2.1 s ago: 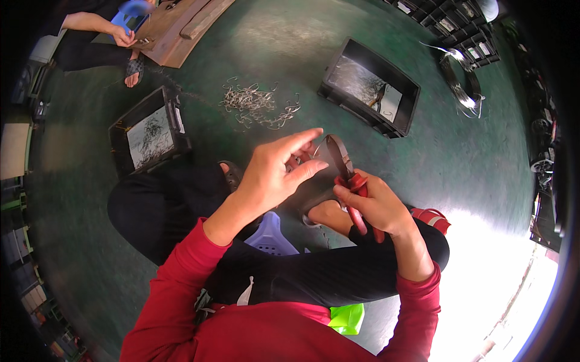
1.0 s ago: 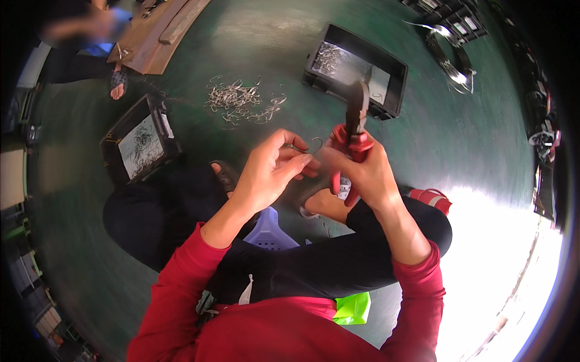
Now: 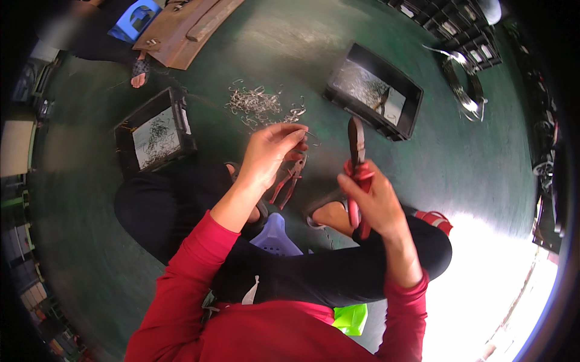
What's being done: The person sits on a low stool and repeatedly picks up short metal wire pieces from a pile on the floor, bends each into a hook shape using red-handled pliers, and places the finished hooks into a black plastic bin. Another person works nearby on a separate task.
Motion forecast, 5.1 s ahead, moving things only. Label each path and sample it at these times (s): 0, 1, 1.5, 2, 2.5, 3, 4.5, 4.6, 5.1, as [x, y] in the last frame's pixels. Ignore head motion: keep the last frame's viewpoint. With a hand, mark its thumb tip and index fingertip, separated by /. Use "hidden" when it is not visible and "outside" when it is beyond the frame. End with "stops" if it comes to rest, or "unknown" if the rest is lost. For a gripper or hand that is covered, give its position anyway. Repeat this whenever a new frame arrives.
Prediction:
red-handled cutting pliers: [359, 174] [323, 187] [353, 179] [351, 178] [343, 177] [337, 178] [343, 178] [343, 179] [335, 190]
worn red combination pliers: [291, 178] [291, 178] [296, 172] [297, 164] [320, 166] [321, 167] [300, 165] [294, 165] [287, 186]
small metal wire hook: [311, 138] [312, 140] [356, 127] [354, 128] [343, 123] [337, 124] [351, 134] [348, 133] [329, 140]
left hand: [302, 133]/[306, 128] [302, 134]/[300, 135] [296, 189]/[285, 166] [298, 171]/[298, 163] [307, 184]/[312, 163] [305, 183]/[311, 155] [297, 177]/[295, 158] [292, 177]/[288, 162] [321, 140]/[330, 131]
right hand: [340, 179]/[346, 172] [310, 191]/[313, 186] [339, 174]/[336, 175] [345, 170]/[335, 172] [328, 170]/[327, 177] [324, 171]/[324, 180] [340, 164]/[328, 174] [341, 166]/[328, 173] [335, 183]/[312, 191]

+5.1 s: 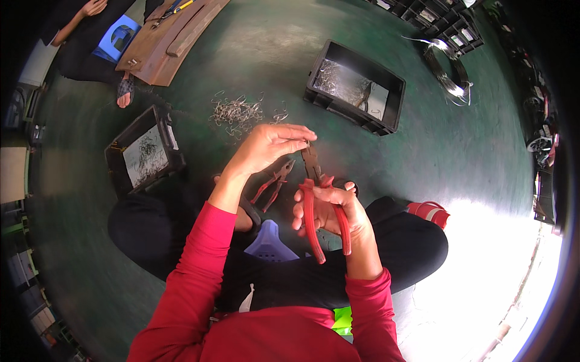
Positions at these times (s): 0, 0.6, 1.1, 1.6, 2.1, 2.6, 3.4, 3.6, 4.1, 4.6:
red-handled cutting pliers: [318, 192] [330, 194] [333, 193] [340, 192] [339, 194] [342, 193] [350, 192] [354, 192] [358, 184] [354, 176]
small metal wire hook: [308, 142] [311, 137] [312, 141] [309, 147] [312, 143] [311, 146] [315, 149] [318, 152] [315, 150] [313, 139]
left hand: [301, 143]/[309, 133] [295, 142]/[302, 137] [298, 146]/[306, 138] [299, 152]/[312, 151] [300, 148]/[317, 142] [300, 150]/[315, 147] [304, 152]/[321, 152] [306, 154]/[323, 154] [305, 151]/[324, 148] [304, 144]/[322, 138]
right hand: [317, 185]/[296, 195] [317, 207]/[313, 192] [319, 203]/[320, 195] [329, 200]/[338, 184] [326, 207]/[328, 200] [329, 204]/[331, 197] [344, 200]/[347, 183] [356, 200]/[357, 180] [363, 189]/[363, 173] [351, 189]/[352, 172]

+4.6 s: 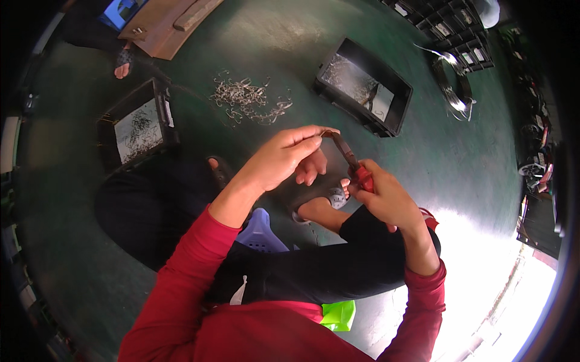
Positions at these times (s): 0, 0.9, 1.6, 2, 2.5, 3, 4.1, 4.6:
red-handled cutting pliers: [361, 176] [354, 169] [364, 143] [341, 171] [345, 172] [350, 169] stops
small metal wire hook: [325, 133] [306, 128] [337, 152] [316, 119] [321, 130] [326, 128] [326, 138] [321, 129]
left hand: [319, 137]/[336, 133] [306, 128]/[313, 128] [327, 153]/[334, 153] [306, 129]/[311, 118] [309, 126]/[316, 132] [316, 136]/[317, 160] [315, 136]/[323, 152] [313, 133]/[315, 134]
right hand: [356, 187]/[358, 171] [340, 180]/[340, 169] [343, 149]/[349, 138] [325, 176]/[329, 171] [328, 172]/[334, 176] [336, 170]/[348, 159] [339, 173]/[349, 157] [338, 180]/[341, 165]

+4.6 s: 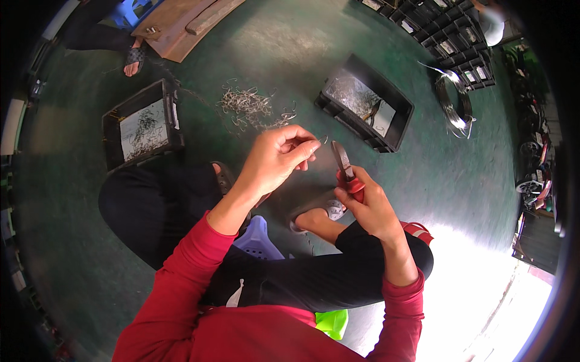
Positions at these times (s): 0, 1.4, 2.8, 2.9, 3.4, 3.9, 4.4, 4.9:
red-handled cutting pliers: [351, 185] [350, 193] [355, 190] [354, 191] [353, 190] [366, 185] [371, 215] [366, 216]
small metal wire hook: [324, 141] [325, 148] [329, 154] [329, 155] [329, 156] [331, 145] [336, 97] hidden
left hand: [316, 145]/[318, 146] [324, 164]/[334, 144] [322, 160]/[337, 157] [322, 161]/[336, 158] [323, 162]/[335, 157] [321, 154]/[326, 143] [335, 99]/[331, 94] [289, 110]/[285, 108]
right hand: [337, 191]/[341, 177] [338, 197]/[338, 194] [341, 191]/[350, 185] [341, 189]/[350, 184] [338, 186]/[350, 180] [359, 196]/[366, 185] [373, 222]/[379, 212] [367, 217]/[372, 210]

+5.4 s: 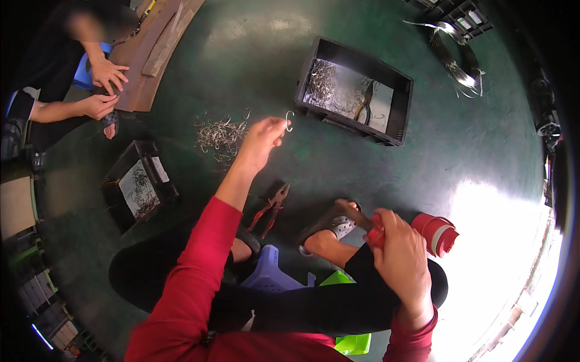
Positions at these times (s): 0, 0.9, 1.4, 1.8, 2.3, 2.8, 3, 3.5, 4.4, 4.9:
red-handled cutting pliers: [375, 234] [305, 255] [326, 238] [326, 240] [327, 242] [331, 236] [333, 236] [333, 240] [332, 243] [331, 238]
small metal wire hook: [288, 121] [243, 204] [258, 199] [270, 204] [277, 215] [282, 212] [282, 210] [280, 209] [287, 217] [289, 212]
left hand: [284, 123]/[285, 125] [239, 204]/[237, 193] [233, 203]/[256, 189] [255, 221]/[267, 208] [255, 234]/[276, 224] [258, 232]/[277, 222] [259, 231]/[278, 221] [264, 229]/[287, 215] [270, 237]/[292, 226] [273, 235]/[293, 222]
right hand: [375, 241]/[380, 217] [285, 275]/[282, 251] [308, 251]/[318, 233] [306, 255]/[317, 236] [313, 249]/[321, 237] [322, 233]/[333, 223] [325, 234]/[335, 222] [317, 249]/[328, 233] [315, 245]/[323, 235] [315, 233]/[328, 228]

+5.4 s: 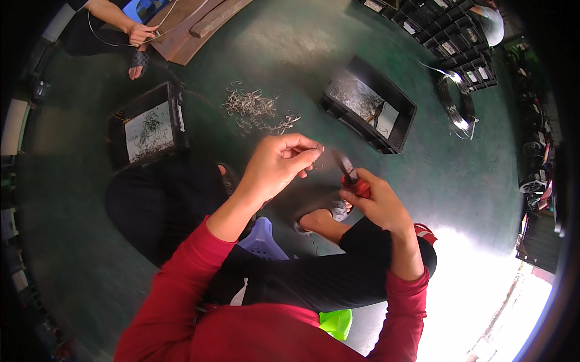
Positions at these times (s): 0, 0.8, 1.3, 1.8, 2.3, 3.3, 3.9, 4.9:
red-handled cutting pliers: [356, 185] [342, 196] [349, 191] [354, 189] [345, 191] [367, 201] [360, 215] [371, 188]
small metal wire hook: [318, 149] [321, 146] [324, 152] [329, 152] [312, 168] [346, 120] hidden hidden
left hand: [317, 154]/[322, 149] [314, 145]/[319, 138] [319, 157]/[326, 151] [324, 161]/[337, 151] [347, 198]/[363, 189] [343, 119]/[341, 114] [284, 117]/[283, 115] [333, 128]/[340, 131]
right hand: [342, 193]/[346, 185] [329, 201]/[321, 206] [335, 195]/[341, 188] [341, 188]/[350, 180] [348, 195]/[353, 185] [367, 209]/[373, 194] [363, 218]/[365, 205] [359, 195]/[363, 183]

